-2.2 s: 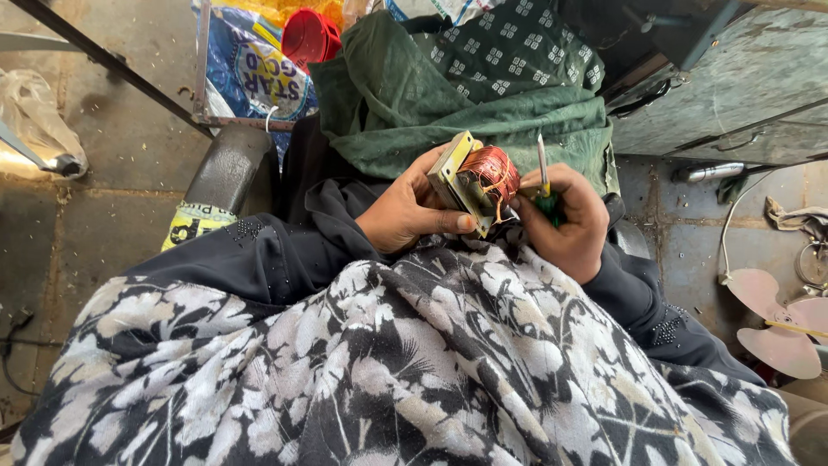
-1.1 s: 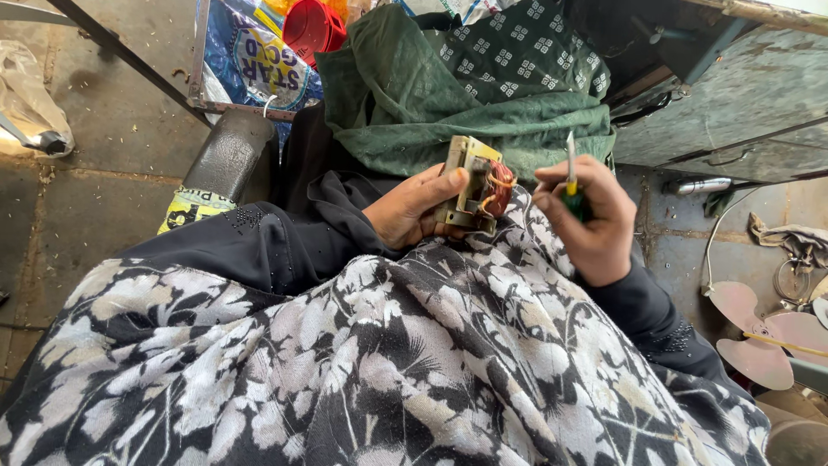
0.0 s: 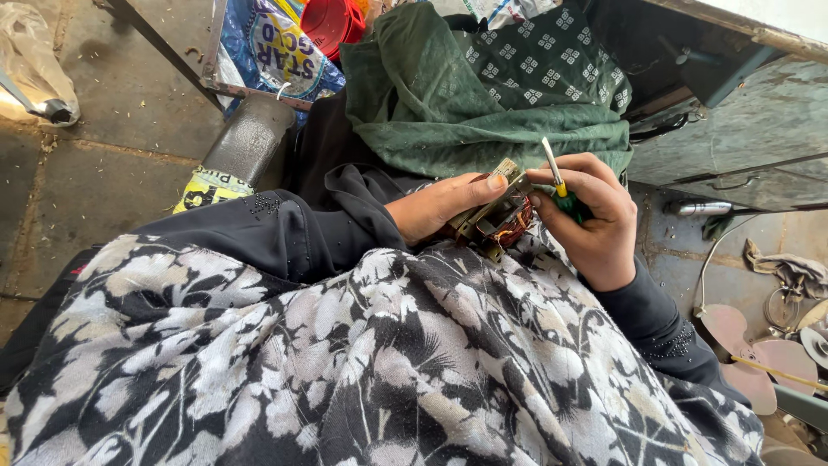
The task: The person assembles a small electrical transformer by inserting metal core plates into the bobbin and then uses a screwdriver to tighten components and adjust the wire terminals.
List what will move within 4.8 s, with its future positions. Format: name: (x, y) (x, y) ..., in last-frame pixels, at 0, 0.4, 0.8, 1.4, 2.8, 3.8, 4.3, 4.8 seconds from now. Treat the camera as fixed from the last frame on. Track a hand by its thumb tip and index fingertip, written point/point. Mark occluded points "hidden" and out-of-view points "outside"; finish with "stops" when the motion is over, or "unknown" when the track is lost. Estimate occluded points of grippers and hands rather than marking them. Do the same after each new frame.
small transformer with copper coil: (497, 211) (504, 218) (500, 219) (496, 221) (464, 153) (477, 191) (488, 197) (483, 196)
green-handled screwdriver with yellow collar: (561, 189) (573, 199) (565, 211) (570, 207) (516, 204) (516, 177) (524, 169) (524, 171)
left hand: (499, 180)/(522, 199) (505, 213)/(520, 185) (507, 223)/(520, 188) (508, 227)/(518, 191) (442, 122)/(481, 159) (470, 149)/(505, 150) (482, 166)/(506, 161) (488, 173)/(508, 175)
right hand: (535, 198)/(533, 171) (536, 209)/(542, 196) (540, 225)/(542, 213) (537, 222)/(541, 211) (533, 229)/(511, 186) (508, 209)/(509, 189) (514, 192)/(513, 174) (514, 194)/(512, 182)

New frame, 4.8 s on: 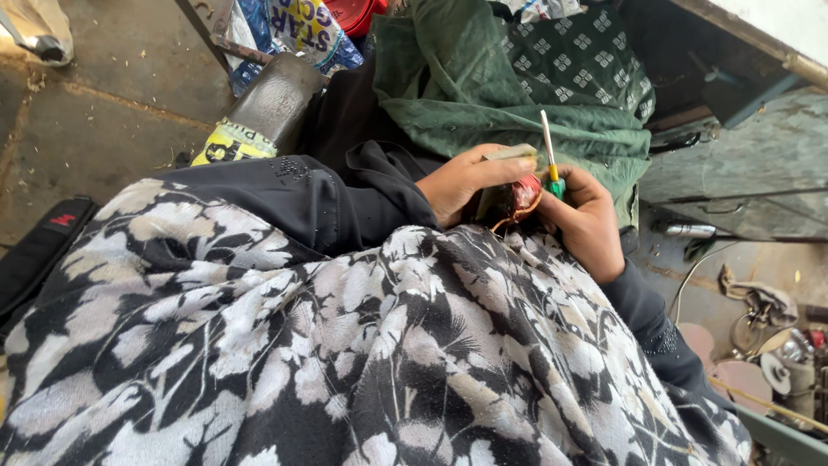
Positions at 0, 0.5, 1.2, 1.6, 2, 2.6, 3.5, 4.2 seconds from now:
small transformer with copper coil: (510, 189) (519, 193) (519, 188) (526, 190) (522, 191) (533, 168) (531, 188) (520, 180)
green-handled screwdriver with yellow collar: (552, 170) (552, 168) (552, 166) (553, 171) (560, 180) (573, 180) (585, 224) (566, 208)
left hand: (524, 165)/(540, 171) (536, 161)/(544, 178) (521, 151)/(532, 158) (524, 190)/(526, 149) (508, 196)/(513, 146) (516, 164)/(530, 136) (536, 231)/(546, 149) (537, 193)/(547, 190)
right hand: (540, 192)/(538, 179) (546, 182)/(532, 171) (544, 180)/(534, 171) (545, 191)/(537, 179) (543, 206)/(539, 189) (563, 198)/(558, 170) (568, 214)/(584, 201) (551, 217)/(565, 195)

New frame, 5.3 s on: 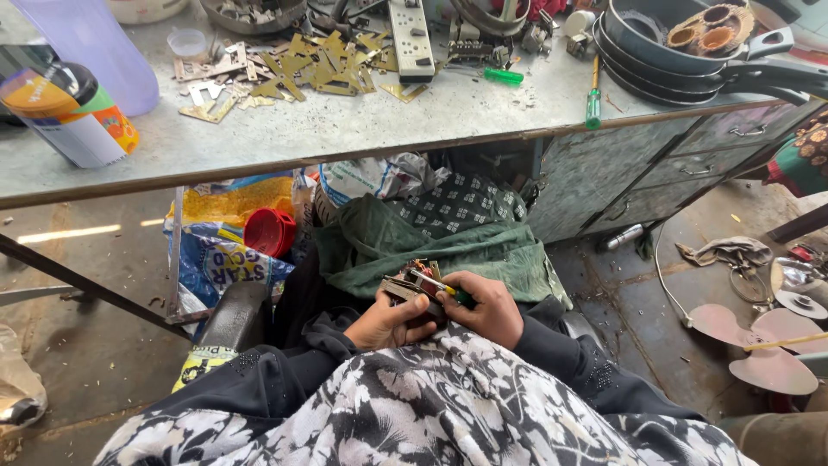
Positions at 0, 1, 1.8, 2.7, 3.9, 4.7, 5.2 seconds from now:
small transformer with copper coil: (411, 289) (414, 291) (410, 289) (388, 259) (423, 308) (423, 351) (420, 345)
left hand: (423, 300)/(423, 283) (423, 298)/(413, 287) (416, 278)/(418, 277) (363, 249)/(410, 244) (441, 353)/(403, 271) (434, 405)/(410, 315) (434, 401)/(407, 304)
right hand: (441, 299)/(443, 281) (437, 314)/(433, 286) (434, 300)/(433, 273) (466, 310)/(449, 286) (463, 324)/(453, 295) (462, 334)/(454, 313) (488, 336)/(479, 312)

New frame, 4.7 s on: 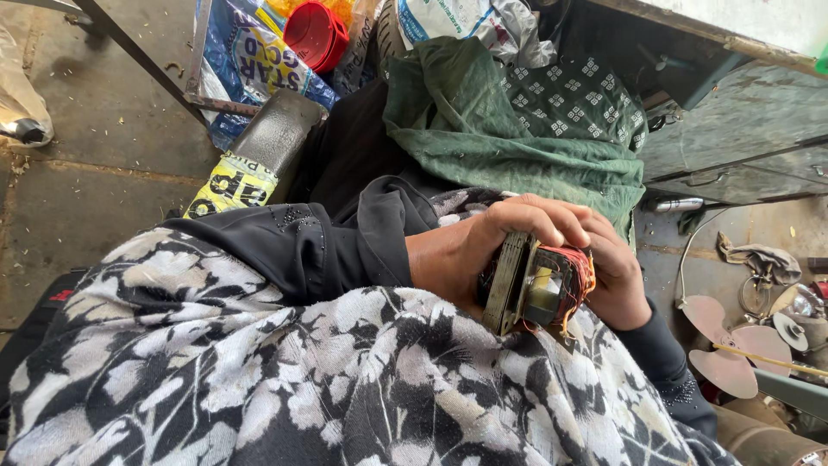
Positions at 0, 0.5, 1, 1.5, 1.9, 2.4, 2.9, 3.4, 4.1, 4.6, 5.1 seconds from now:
small transformer with copper coil: (537, 283) (533, 273) (521, 226) (502, 188) (512, 222) (513, 250) (502, 234) (485, 232) (460, 131) (477, 127) (480, 114)
green-handled screwdriver with yellow collar: hidden hidden hidden (588, 234) (586, 180) (574, 196) (628, 110) outside (460, 185) (458, 224) (507, 204)
brass-coloured metal core plate: hidden hidden hidden (516, 212) (519, 195) (520, 222) (566, 139) outside outside stops
left hand: (515, 340)/(552, 238) (517, 337)/(548, 221) (520, 287)/(532, 169) (496, 185)/(529, 170) (517, 193)/(544, 179) (525, 241)/(542, 183) (508, 199)/(537, 205) (490, 188)/(518, 207) (438, 88)/(462, 113) (445, 74)/(471, 102) (472, 90)/(482, 90)
right hand: (546, 265)/(550, 240) (556, 272)/(556, 243) (564, 249)/(568, 228) (595, 251)/(587, 235) (572, 215)/(557, 197) (562, 226)/(554, 220) (594, 150)/(589, 138) outside (460, 178)/(464, 134) (469, 179)/(473, 152) (498, 159)/(507, 134)

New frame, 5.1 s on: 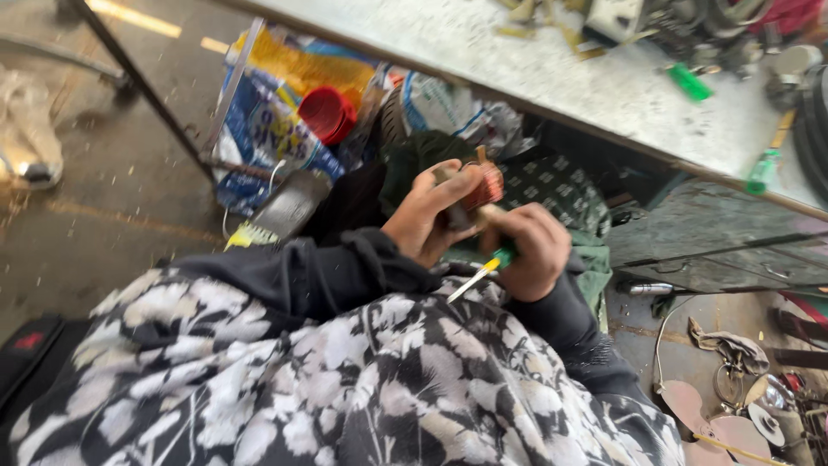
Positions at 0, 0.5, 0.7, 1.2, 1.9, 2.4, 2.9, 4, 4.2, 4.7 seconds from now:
small transformer with copper coil: (470, 192) (467, 197) (465, 189) (462, 189) (419, 212) (416, 220) (420, 222) (422, 239) stops
green-handled screwdriver with yellow collar: (489, 267) (471, 275) (483, 261) (468, 251) (556, 70) stops
C-shaped grey metal ring: hidden hidden hidden hidden hidden (753, 18) (771, 134) (701, 213) (731, 223) (773, 236)
left hand: (464, 173)/(472, 173) (462, 181)/(449, 159) (457, 174)/(454, 160) (453, 163)/(477, 179) (407, 187)/(433, 204) (405, 192)/(434, 221) (412, 191)/(440, 224) (419, 210)/(439, 236) stops
right hand: (483, 228)/(490, 209) (473, 231)/(484, 215) (483, 226)/(490, 201) (481, 230)/(483, 199) (616, 45)/(627, 30) (687, 36)/(710, 31) (777, 139)/(785, 137) (709, 216)/(706, 213) (729, 211)/(720, 200) (775, 221)/(755, 216)

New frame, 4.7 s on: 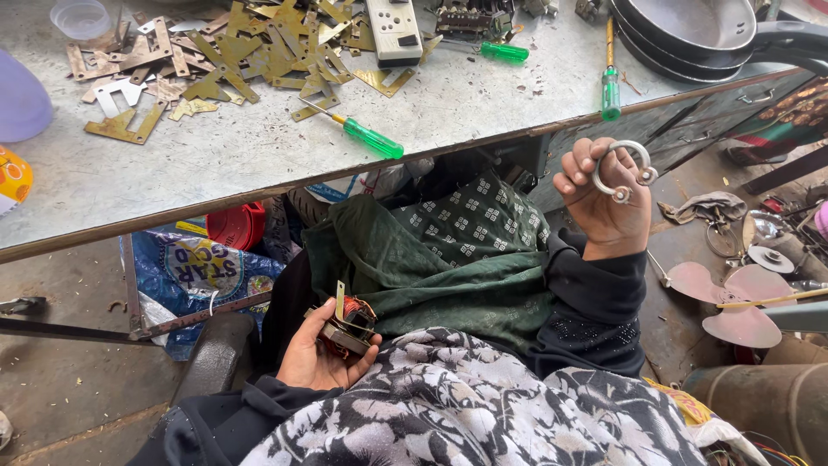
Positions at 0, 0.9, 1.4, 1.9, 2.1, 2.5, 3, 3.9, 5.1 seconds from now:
small transformer with copper coil: (345, 325) (356, 321) (366, 318) (371, 316) (371, 316) (365, 307) (359, 292) (326, 301) (334, 311)
C-shaped grey metal ring: (622, 170) (625, 155) (584, 162) (431, 186) hidden hidden hidden hidden hidden
left hand: (326, 301)/(362, 312) (340, 295)/(372, 310) (350, 291)/(383, 306) (359, 288)/(386, 305) (356, 287)/(384, 302) (349, 283)/(381, 294) (343, 278)/(371, 279) (304, 295)/(329, 268) (295, 298)/(357, 270)
right hand: (616, 155)/(598, 159) (648, 171)/(639, 167) (607, 186)/(605, 179) (442, 175)/(442, 174) (444, 131)/(442, 123) (417, 171)/(415, 165) (386, 324)/(384, 299) (366, 323)/(361, 308) (370, 331)/(370, 317)

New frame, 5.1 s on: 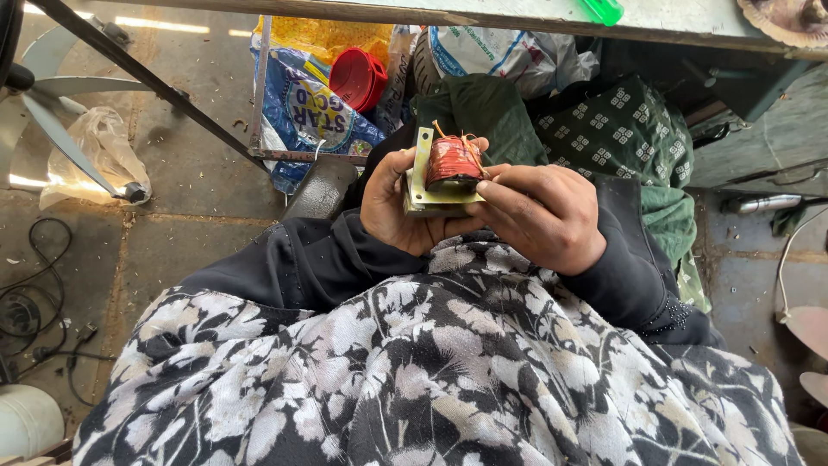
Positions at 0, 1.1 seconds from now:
small transformer with copper coil: (444, 173) (462, 172)
left hand: (410, 147)/(479, 143) (433, 167)/(474, 144)

